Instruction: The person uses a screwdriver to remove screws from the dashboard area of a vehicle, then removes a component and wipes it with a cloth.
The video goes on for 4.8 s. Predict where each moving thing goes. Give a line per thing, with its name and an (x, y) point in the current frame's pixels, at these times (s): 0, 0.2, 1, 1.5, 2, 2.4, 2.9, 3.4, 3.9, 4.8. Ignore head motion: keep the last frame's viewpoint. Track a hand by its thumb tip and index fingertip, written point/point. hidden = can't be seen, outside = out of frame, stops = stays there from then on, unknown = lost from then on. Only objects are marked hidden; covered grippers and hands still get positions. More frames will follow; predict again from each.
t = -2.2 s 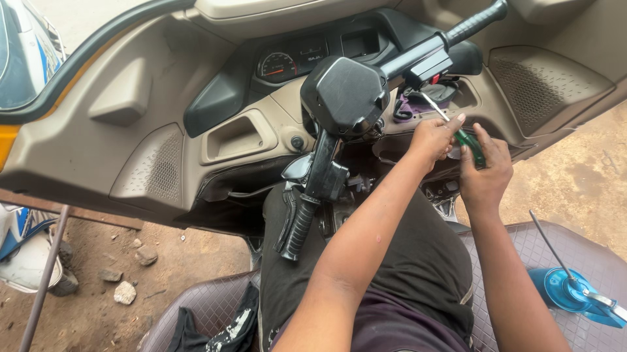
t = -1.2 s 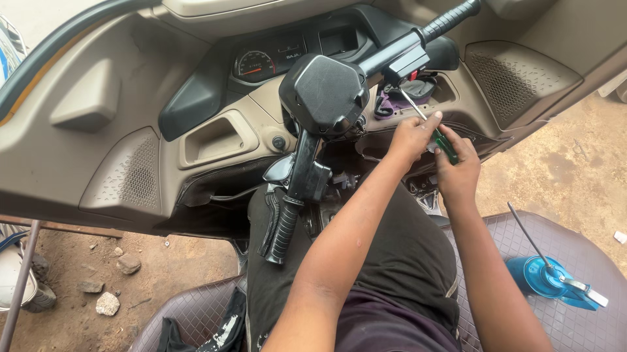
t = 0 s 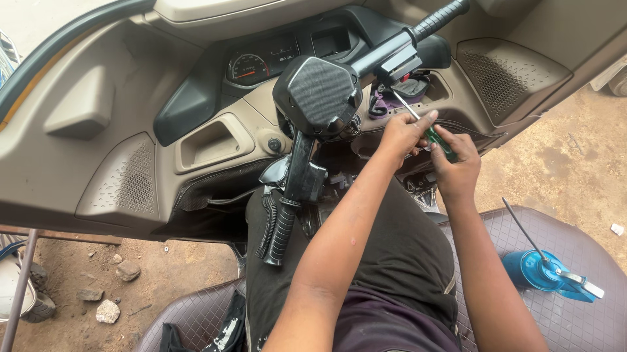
green-handled screwdriver: (422, 123) (418, 126) (416, 131) (410, 137) (399, 153) (379, 179) (305, 216) (314, 223) (282, 216) (185, 179)
black handlebar: (318, 96) (318, 96) (318, 96) (318, 96) (318, 96) (318, 96) (311, 99) (308, 95) (320, 104) (298, 115)
left hand: (432, 115)/(426, 127) (427, 121)/(427, 124) (424, 119)/(426, 130) (419, 126)/(416, 139) (403, 144)/(406, 155) (385, 178)/(390, 191) (304, 224)/(301, 222) (309, 222)/(303, 218) (289, 235)/(270, 212) (188, 201)/(168, 187)
right hand: (435, 148)/(439, 130) (447, 136)/(433, 131) (430, 115)/(416, 118) (398, 91)/(393, 96) (392, 96)/(394, 96) (393, 99)/(397, 101) (375, 75)/(379, 70) (339, 55)/(344, 46) (399, 14)/(413, 18) (428, 110)/(433, 116)

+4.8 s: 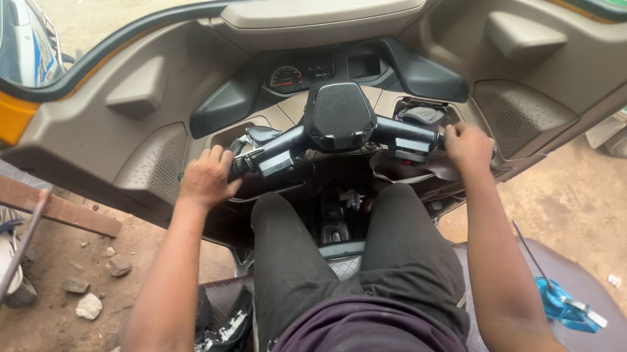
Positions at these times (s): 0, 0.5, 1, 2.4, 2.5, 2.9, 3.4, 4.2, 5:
green-handled screwdriver: (238, 158) (334, 216) (347, 205) (149, 265) (145, 268) hidden hidden hidden hidden
handlebar switch unit: (410, 156) (406, 151) (392, 160) (376, 163) (376, 163) (377, 163) (376, 161) (389, 162) (389, 162)
dark cloth with white print: (223, 323) (223, 323) (223, 323) (223, 323) (223, 323) (223, 323) (239, 301) (265, 202) (340, 175)
left hand: (237, 178)/(224, 163) (334, 210)/(327, 215) (346, 201)/(343, 203) (159, 261)/(152, 261) (152, 268)/(146, 268) (181, 350)/(174, 346) (216, 341)/(205, 334) (256, 221)/(252, 230) (280, 154)/(279, 140)
right hand: (451, 125)/(454, 131) (417, 143)/(406, 146) (397, 162)/(397, 157) (373, 167)/(381, 163) (374, 167)/(381, 163) (376, 166)/(383, 163) (375, 165)/(382, 161) (407, 160)/(417, 155) (373, 206)/(375, 208)

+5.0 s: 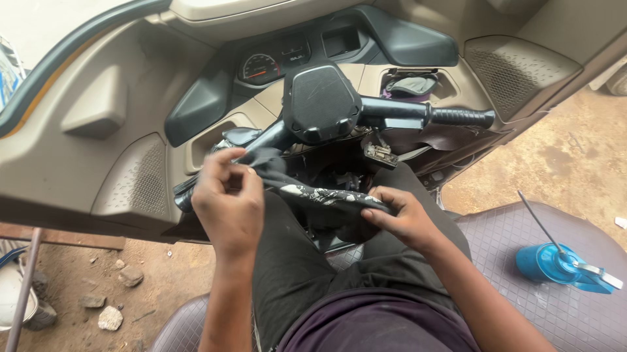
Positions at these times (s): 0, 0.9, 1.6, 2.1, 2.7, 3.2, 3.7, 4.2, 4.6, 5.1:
dark cloth with white print: (313, 198) (365, 210) (363, 225) (368, 228) (321, 213) (319, 208) (314, 202) stops
blue oil can: (550, 264) (550, 264) (550, 264) (550, 264) (550, 264) (553, 262) (480, 200) (419, 198) (412, 195) (408, 199)
left hand: (248, 170)/(243, 155) (415, 292)/(434, 288) (320, 188)/(333, 189) (351, 228)/(345, 219) (343, 209)/(330, 186) (338, 204)/(322, 184) (338, 193)/(325, 177) (331, 196)/(318, 181) stops
right hand: (365, 212)/(368, 211) (353, 194)/(337, 185) (345, 235)/(339, 205) (362, 219)/(358, 196) (593, 238)/(602, 251) outside/(619, 278) (540, 173)/(531, 184) (473, 158)/(467, 180) (466, 157)/(461, 180) (461, 158)/(458, 170)

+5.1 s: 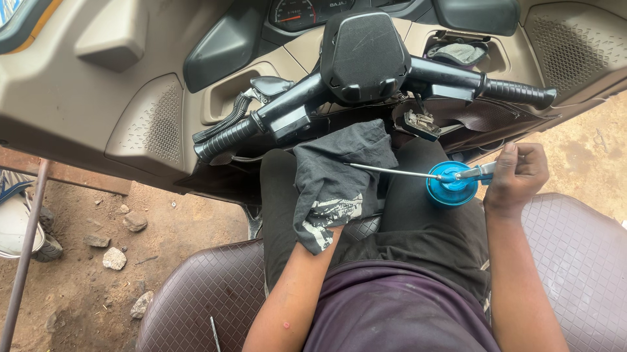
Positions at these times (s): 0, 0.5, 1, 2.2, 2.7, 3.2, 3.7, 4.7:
dark cloth with white print: (337, 178) (340, 179) (343, 178) (349, 188) (343, 176) (360, 179) (347, 175) (344, 179)
blue oil can: (452, 184) (456, 188) (462, 189) outside stops
left hand: (356, 176)/(344, 159) (358, 174)/(345, 157) (359, 175)/(347, 158) (359, 181)/(347, 164) (354, 168)/(352, 155) (362, 171)/(373, 162) (338, 148)/(370, 133) (353, 182)/(359, 168)
right hand: (510, 144)/(504, 157) (510, 146)/(504, 156) (528, 149)/(513, 160) outside (401, 169)/(403, 155) (403, 151)/(407, 137) (345, 235)/(326, 201) (382, 175)/(394, 171)

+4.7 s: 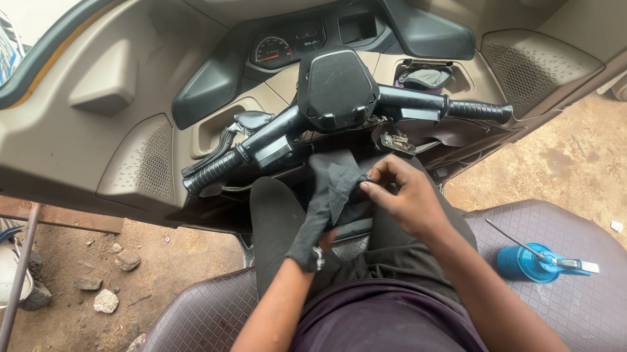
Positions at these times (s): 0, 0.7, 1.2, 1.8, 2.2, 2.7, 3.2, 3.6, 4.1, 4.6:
dark cloth with white print: (331, 196) (374, 185) (369, 191) (394, 180) (390, 183) (384, 193) (374, 183) (370, 176) (397, 201) (425, 182)
left hand: (341, 198)/(345, 185) (359, 187)/(355, 171) (384, 248)/(373, 245) (368, 166)/(372, 161) (368, 169)/(366, 167) (381, 180)/(366, 178) (386, 174)/(377, 167) (376, 175)/(370, 159) (355, 169)/(365, 164) (391, 139)/(384, 133)
right hand: (364, 188)/(375, 184) (379, 170)/(365, 152) (384, 162)/(380, 146) (398, 150)/(402, 137) (399, 161)/(400, 144) (392, 165)/(398, 161) (390, 175)/(380, 167) (378, 177)/(371, 163) (404, 171)/(400, 166) (434, 142)/(439, 138)

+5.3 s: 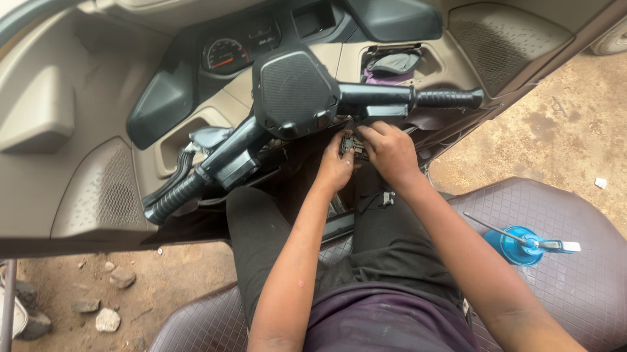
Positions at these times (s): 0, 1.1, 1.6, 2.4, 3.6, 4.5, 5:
handlebar switch unit: (354, 147) (354, 146) (347, 153) (362, 155) (344, 155) (345, 154) (351, 154)
dark cloth with white print: (374, 186) (373, 177) (373, 164) (373, 143) hidden (354, 130) (364, 140)
left hand: (353, 150)/(353, 132) (355, 151)/(349, 132) (360, 155)/(350, 136) (352, 155)/(350, 145) stops
right hand: (365, 141)/(361, 129) (366, 120)/(369, 125) (364, 146)/(351, 129) (368, 124)/(361, 120) (353, 136)/(354, 131) (354, 137)/(360, 119) (362, 124)/(360, 129)

